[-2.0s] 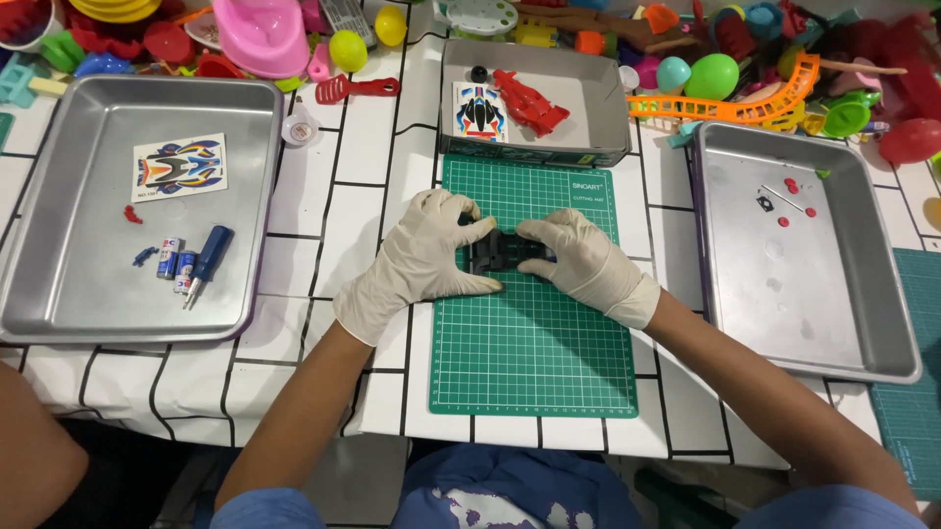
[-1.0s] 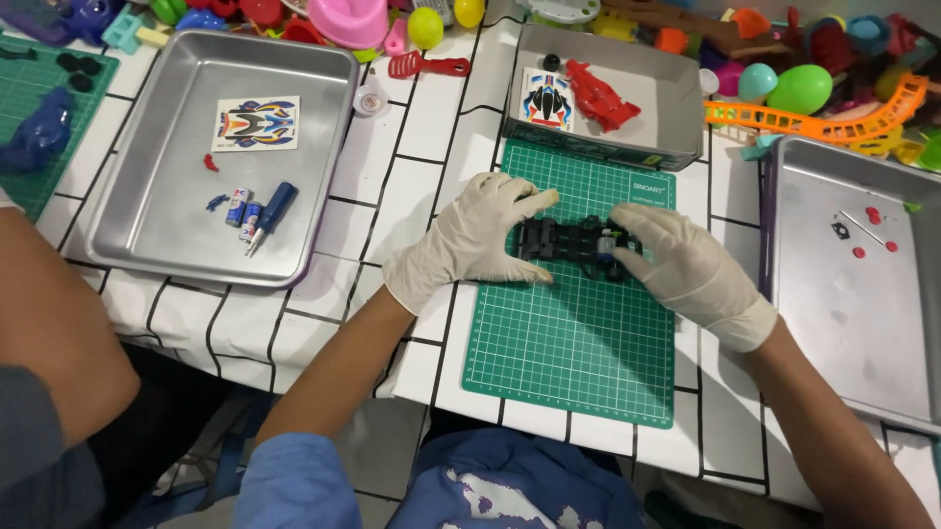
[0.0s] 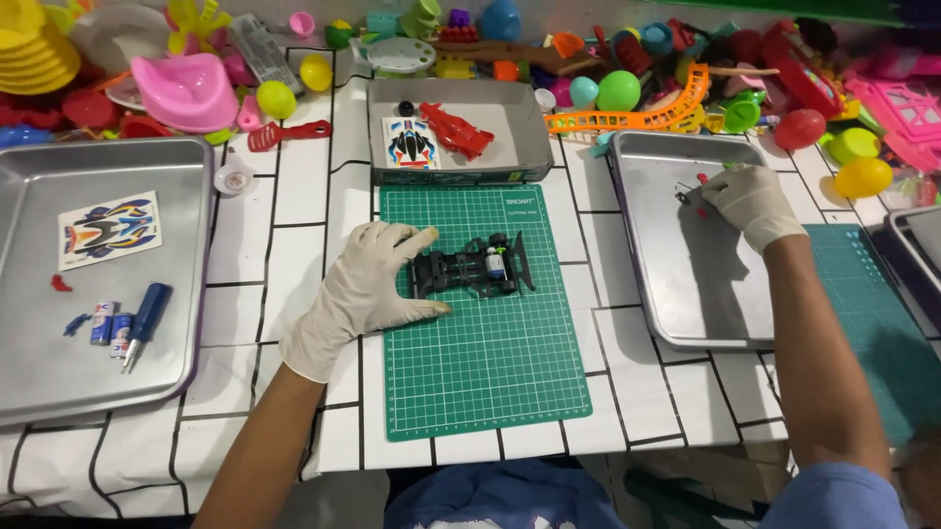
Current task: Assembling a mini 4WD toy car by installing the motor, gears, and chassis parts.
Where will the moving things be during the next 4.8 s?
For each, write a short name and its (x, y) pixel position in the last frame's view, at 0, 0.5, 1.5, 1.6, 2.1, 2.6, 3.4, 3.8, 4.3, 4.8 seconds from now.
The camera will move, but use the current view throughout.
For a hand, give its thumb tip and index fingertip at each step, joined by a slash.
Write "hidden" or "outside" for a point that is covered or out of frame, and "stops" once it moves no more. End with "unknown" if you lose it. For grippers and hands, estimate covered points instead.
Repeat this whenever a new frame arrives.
thin metal axle: (691, 190) (693, 161) hidden hidden hidden hidden hidden hidden (444, 226) (442, 229)
small black wheel: (406, 109) (406, 109) (406, 109) (406, 109) (423, 96) (444, 81) (471, 226) (445, 226) (437, 221) (436, 224)
left hand: (448, 316)/(435, 232) (446, 316)/(432, 231) (441, 314)/(430, 229) (440, 314)/(429, 228) (446, 315)/(429, 231) (447, 310)/(435, 228) (484, 235)/(473, 218) (452, 234)/(443, 197) (450, 231)/(444, 203) (452, 235)/(443, 208)
right hand: (713, 191)/(707, 199) (724, 165)/(705, 157) (499, 177)/(503, 170) (501, 145)/(504, 142) (419, 104)/(404, 116) (435, 89)/(432, 88) (478, 223)/(481, 219) (476, 238)/(462, 225) (459, 242)/(448, 236) (454, 244)/(450, 240)

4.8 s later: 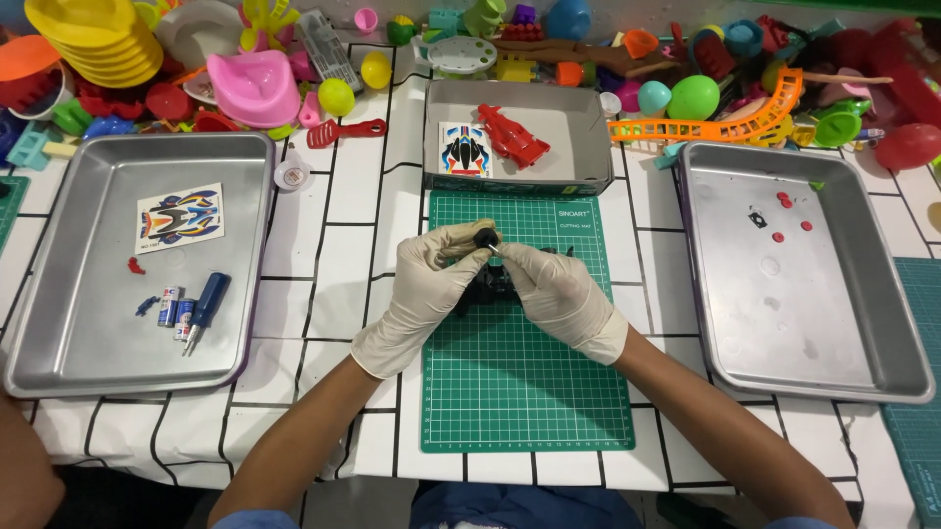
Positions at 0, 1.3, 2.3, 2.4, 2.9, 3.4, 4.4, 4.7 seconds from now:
black toy car chassis: (491, 287) (491, 287) (491, 287) (491, 287) (491, 287) (491, 287) (523, 264) (524, 263)
thin metal axle: (493, 250) (493, 247) hidden hidden (479, 213) (558, 198) (509, 300) (511, 300)
small black wheel: (485, 238) (485, 238) (494, 249) (494, 247) (451, 215) (545, 238) (531, 336) (532, 334)
left hand: (501, 251)/(493, 222) (496, 250)/(486, 222) (494, 254)/(493, 237) (492, 252)/(491, 237) (465, 228)/(444, 206) (524, 294)/(491, 205) (491, 306)/(479, 258) (493, 303)/(478, 258)
right hand: (501, 260)/(498, 254) (502, 256)/(497, 259) (529, 272)/(498, 250) (529, 266)/(501, 248) (541, 230)/(533, 204) (536, 244)/(525, 224) (520, 342)/(516, 326) (520, 338)/(518, 323)

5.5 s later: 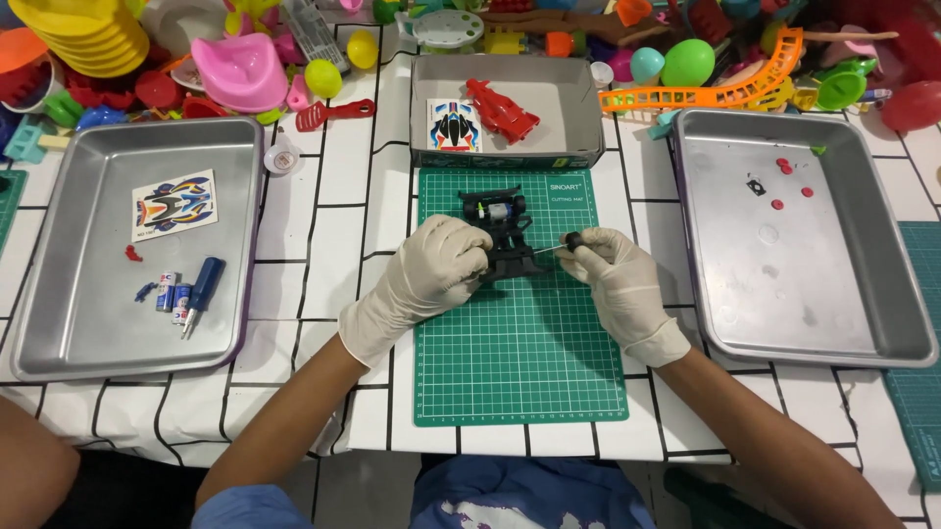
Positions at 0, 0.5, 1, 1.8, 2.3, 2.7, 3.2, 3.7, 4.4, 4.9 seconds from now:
black toy car chassis: (500, 235) (521, 236) (533, 246) (526, 248) (531, 249) (529, 250) (527, 250) (533, 249) (530, 251) (520, 247)
thin metal axle: (550, 248) (559, 225) hidden hidden hidden hidden hidden hidden hidden hidden
small black wheel: (573, 241) (575, 216) (562, 211) (545, 227) (546, 227) (544, 226) (546, 227) (552, 229) (544, 234) (546, 244)
left hand: (492, 253)/(479, 265) (515, 238)/(520, 224) (533, 253)/(540, 226) (527, 261)/(529, 235) (522, 243)/(522, 214) (522, 259)/(523, 218) (525, 264)/(529, 232) (524, 259)/(527, 223) (526, 264)/(526, 235) (523, 251)/(516, 222)
right hand: (572, 248)/(576, 233) (572, 220)/(575, 212) (563, 216)/(567, 207) (540, 223)/(543, 222) (543, 221)/(545, 221) (543, 225)/(540, 215) (548, 225)/(544, 219) (545, 228)/(546, 227) (535, 234)/(542, 237) (548, 243)/(548, 241)

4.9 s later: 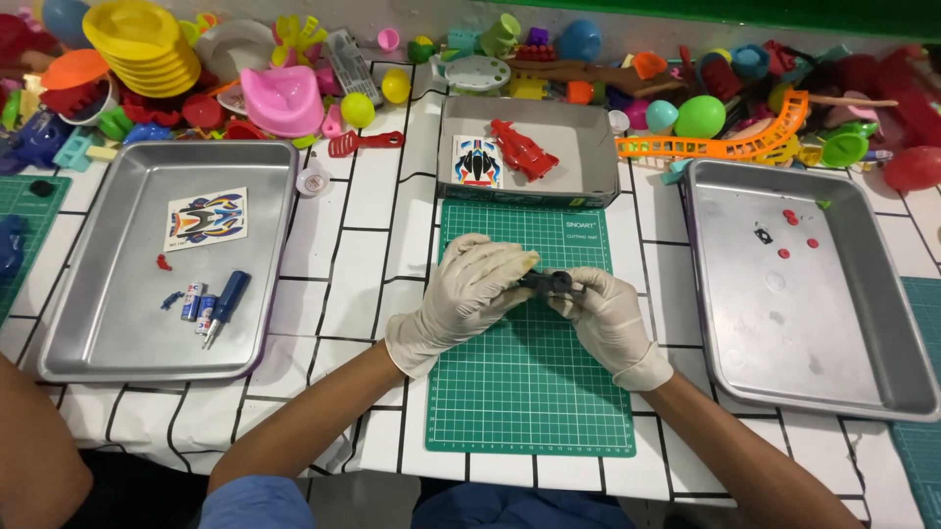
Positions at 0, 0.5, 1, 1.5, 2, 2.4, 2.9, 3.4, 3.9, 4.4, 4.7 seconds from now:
black toy car chassis: (535, 282) (535, 275) (514, 262) (495, 263) (482, 262) (492, 262) (488, 261) (485, 268) (489, 268) stops
small black wheel: (560, 281) (554, 305) hidden hidden hidden hidden hidden (463, 231) stops
small black wheel: hidden hidden hidden hidden hidden hidden hidden (564, 180) (523, 225) stops
left hand: (539, 287)/(535, 259) (550, 317)/(532, 246) (516, 281)/(525, 215) (482, 225)/(528, 234) (460, 211)/(511, 223) (479, 216)/(518, 229) (477, 214)/(511, 225) (472, 225)/(512, 231) (473, 233)/(498, 231) stops
right hand: (561, 280)/(562, 278) (549, 307)/(564, 296) (567, 299)/(555, 281) (557, 158)/(558, 159) (596, 175)/(601, 177) (563, 204)/(565, 198) (582, 206)/(587, 191) (569, 177)/(561, 157) (530, 225)/(522, 221) stops

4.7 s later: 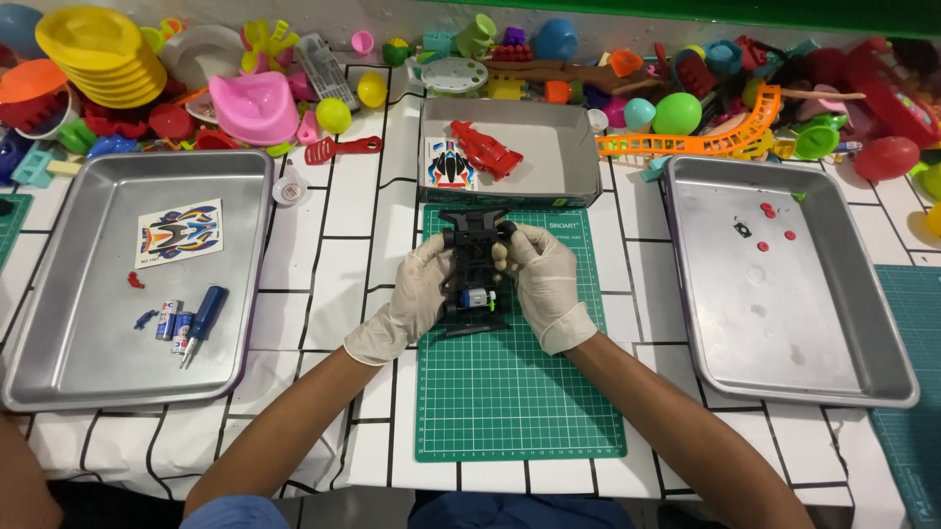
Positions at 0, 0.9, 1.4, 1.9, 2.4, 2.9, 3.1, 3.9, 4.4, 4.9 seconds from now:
black toy car chassis: (475, 272) (484, 273) (483, 276) (484, 274) (487, 269) (487, 264) (483, 272) (494, 261) stops
left hand: (451, 238)/(475, 240) (462, 238)/(481, 238) (470, 248)/(483, 247) (474, 252)/(485, 237) (482, 247)/(492, 231) (460, 236)/(468, 220) (467, 235)/(464, 229) (498, 276)/(488, 245) (497, 269)/(486, 242) (500, 270)/(490, 232)
right hand: (510, 230)/(503, 229) (516, 230)/(513, 233) (516, 232)/(512, 232) (515, 230)/(511, 232) (514, 229)/(510, 232) (517, 223)/(520, 215) (506, 232)/(512, 217) (474, 313)/(488, 216) (486, 300)/(484, 221) (488, 298)/(482, 231)

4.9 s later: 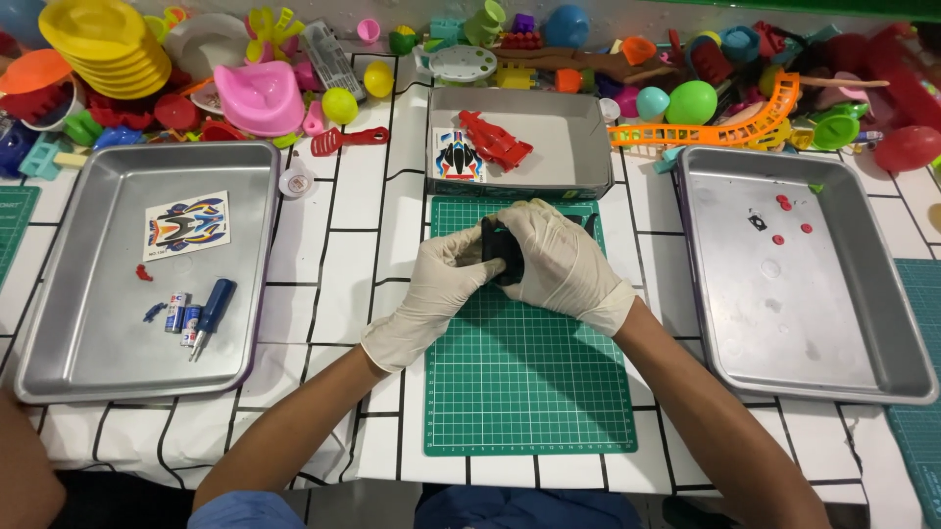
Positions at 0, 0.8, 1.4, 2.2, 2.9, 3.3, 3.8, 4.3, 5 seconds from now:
black toy car chassis: (504, 250) (520, 262) (499, 268) (514, 287) (514, 287) (514, 287) (514, 287) (515, 284) (518, 268)
red toy car body shell: (494, 140) (494, 140) (494, 140) (529, 135) (551, 149) (527, 259) (525, 275) (519, 271) (519, 253)
left hand: (514, 262)/(504, 223) (475, 252)/(470, 276) (483, 306)/(467, 226) (492, 309)/(474, 230) (493, 321)/(477, 232) (492, 325)/(477, 239) (488, 328)/(478, 237) (489, 319)/(502, 247) (490, 274)/(500, 235)
right hand: (501, 290)/(495, 222) (578, 226)/(576, 206) (582, 195)/(577, 166) (555, 160)/(572, 109) (588, 176)/(575, 162) (561, 272)/(559, 222) (557, 292)/(557, 242) (547, 289)/(557, 234) (548, 249)/(565, 235)

